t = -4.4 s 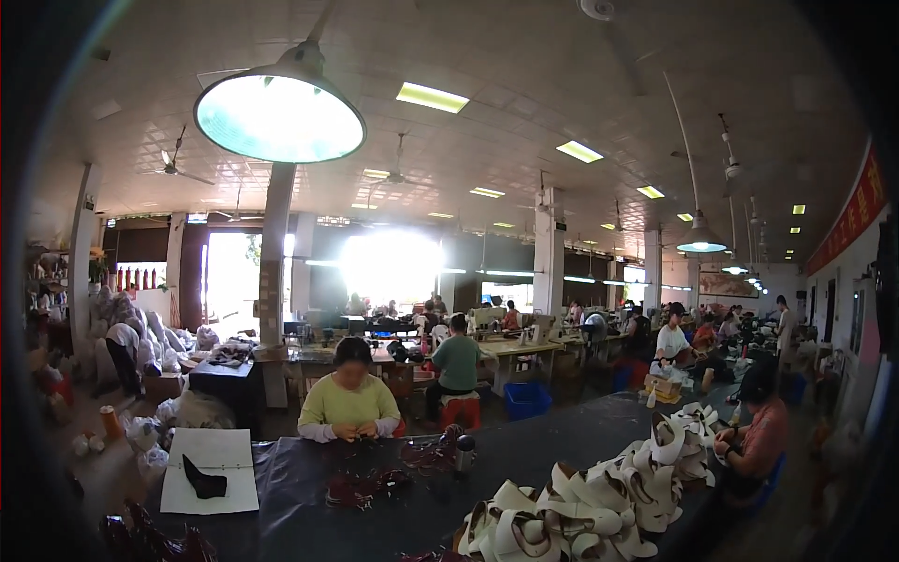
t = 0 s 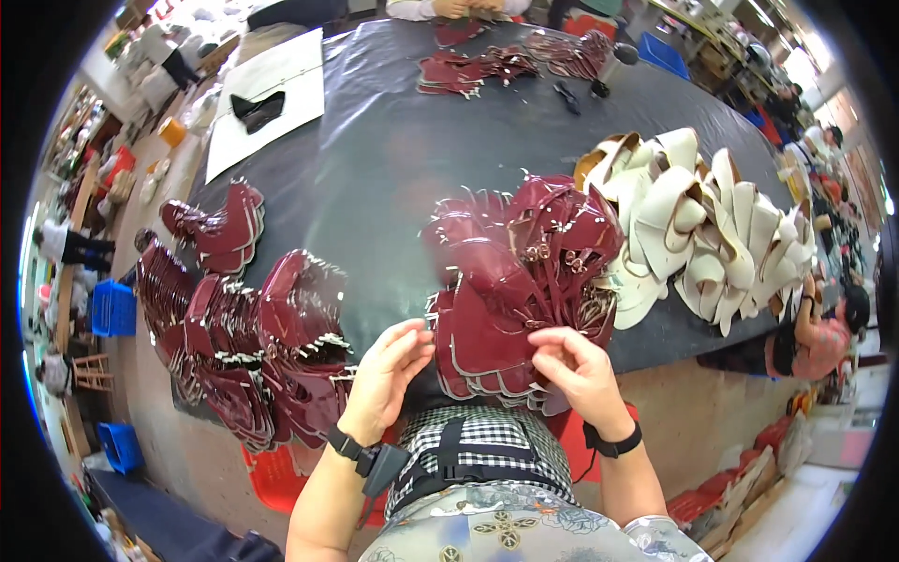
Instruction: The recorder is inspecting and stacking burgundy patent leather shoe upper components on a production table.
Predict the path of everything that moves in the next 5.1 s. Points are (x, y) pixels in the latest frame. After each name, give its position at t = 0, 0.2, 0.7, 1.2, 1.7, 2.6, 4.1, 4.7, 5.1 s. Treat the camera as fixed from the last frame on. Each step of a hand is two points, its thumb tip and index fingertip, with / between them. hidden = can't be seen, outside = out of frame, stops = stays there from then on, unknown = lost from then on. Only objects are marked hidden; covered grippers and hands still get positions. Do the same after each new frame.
burgundy patent shoe upper: (494, 302) (502, 300) (570, 287) (517, 369) (458, 365) (455, 397) (397, 466) (392, 480) (403, 498)
left hand: (405, 338)/(416, 327) (455, 310)/(463, 296) (494, 319)/(501, 305) (496, 383)/(515, 354) (469, 388)/(467, 353) (460, 432)/(449, 374) (415, 495)/(419, 466) (378, 494)/(393, 476) (374, 534)/(345, 495)
right hand: (536, 360)/(533, 338) (525, 323)/(539, 285) (613, 332)/(623, 302) (572, 404)/(570, 358) (478, 403)/(497, 331) (482, 430)/(499, 358) (419, 511)/(443, 450) (417, 522)/(426, 459) (432, 516)/(426, 473)

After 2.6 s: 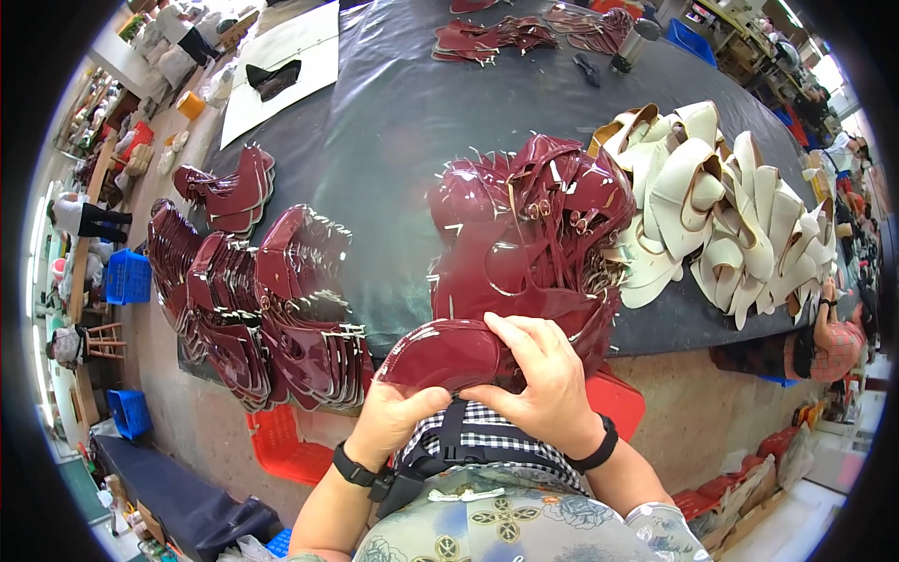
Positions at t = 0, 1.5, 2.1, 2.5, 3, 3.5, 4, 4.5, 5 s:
burgundy patent shoe upper: (442, 355) (380, 427) (375, 442) (382, 462) (370, 465) (371, 458) (369, 458) (373, 460) (352, 455)
left hand: (442, 393)/(440, 332) (396, 460)/(403, 429) (360, 456)/(378, 439) (352, 497)/(323, 452) (357, 485)/(335, 439) (347, 475)/(335, 463) (361, 486)/(342, 437) (355, 472)/(346, 461) (333, 484)/(309, 436)
right hand: (469, 395)/(491, 316) (399, 477)/(427, 413) (396, 489)/(408, 421) (412, 484)/(407, 436) (391, 492)/(372, 443) (387, 481)/(369, 437) (387, 474)/(367, 432) (380, 482)/(365, 442) (381, 474)/(371, 435)

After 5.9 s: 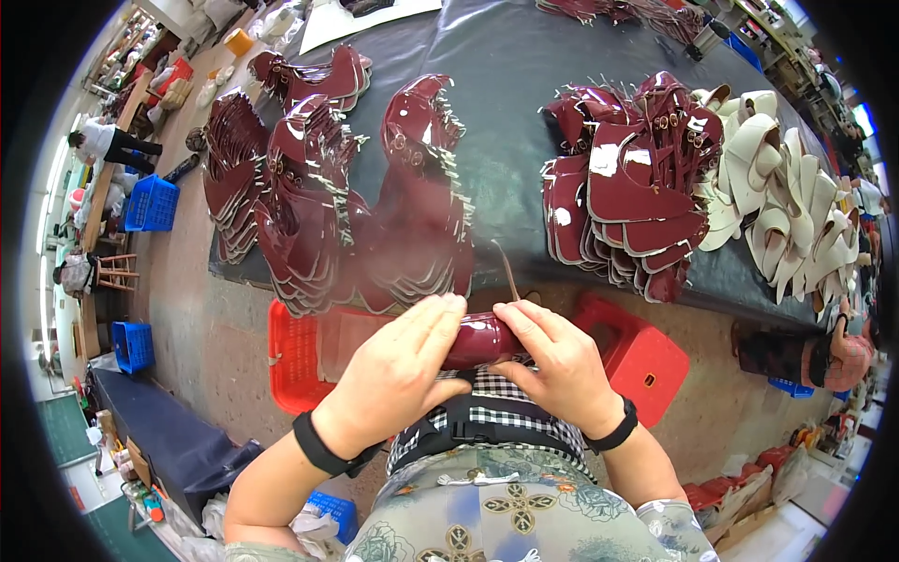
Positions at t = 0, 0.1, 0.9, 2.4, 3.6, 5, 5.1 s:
burgundy patent shoe upper: (480, 340) (484, 342) (498, 341) (560, 217) (574, 204) outside outside
left hand: (457, 373)/(458, 307) (461, 373)/(466, 315) (473, 371)/(483, 315) (566, 349)/(557, 297) (625, 372)/(604, 279) outside outside
right hand: (497, 368)/(501, 308) (495, 370)/(499, 311) (500, 369)/(510, 311) (609, 251)/(560, 205) (734, 324)/(627, 139) (522, 53)/(518, 25) (518, 73)/(512, 53)

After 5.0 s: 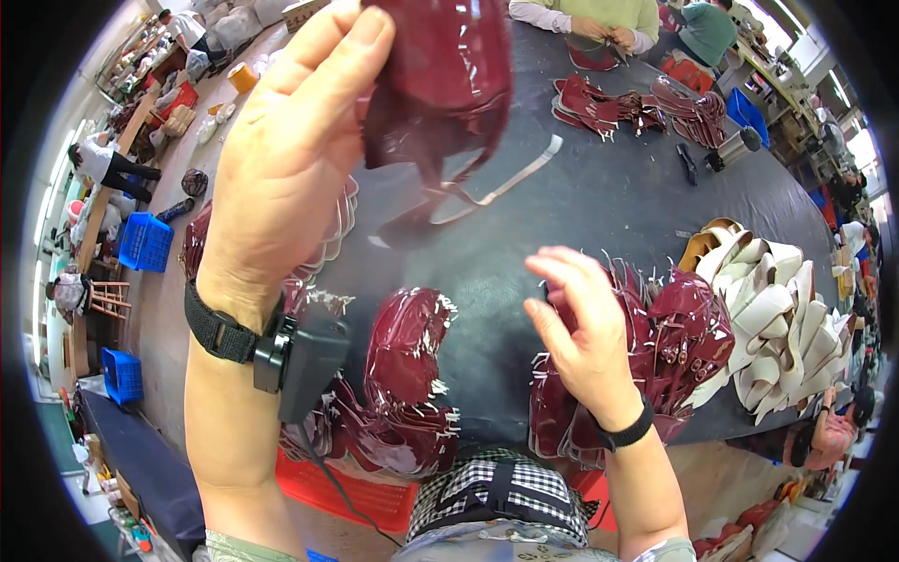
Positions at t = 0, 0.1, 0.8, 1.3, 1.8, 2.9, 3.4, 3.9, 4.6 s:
burgundy patent shoe upper: (435, 84) (412, 89) (485, 148) (488, 204) (487, 204) (456, 222) stops
left hand: (338, 36)/(401, 2) (350, 58)/(394, 38) (473, 113)/(485, 122) (439, 231)/(454, 211) (425, 242)/(433, 238) (427, 291)/(397, 206) (414, 341)/(395, 284) (470, 410)/(461, 376) (376, 459)/(358, 441)
right hand: (535, 311)/(538, 268) (525, 333)/(523, 304) (537, 410)/(534, 391) (546, 423)/(544, 404) (541, 433)/(537, 416) (485, 446)/(475, 424) (532, 468)/(524, 451) (680, 444)/(685, 424) (522, 477)/(513, 448)

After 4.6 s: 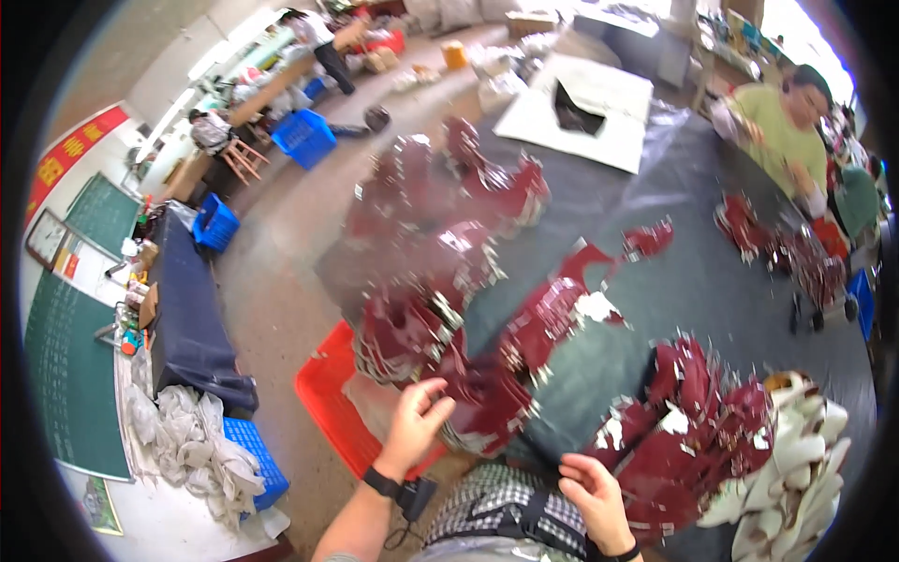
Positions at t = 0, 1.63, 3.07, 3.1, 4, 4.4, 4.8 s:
burgundy patent shoe upper: (671, 464) (691, 446) (681, 461) (682, 460) (658, 470) (649, 476) (635, 480)
left hand: (449, 406)/(441, 384) (729, 391)/(717, 360) (710, 517)/(749, 430) (712, 514)/(748, 426) (634, 526)/(699, 430) (620, 501)/(679, 455) (611, 504)/(642, 477)
right hand: (559, 487)/(565, 459) (729, 467)/(737, 445) (718, 512)/(719, 472) (716, 513)/(722, 468) (667, 515)/(734, 471) (650, 518)/(709, 474) (640, 521)/(696, 477)

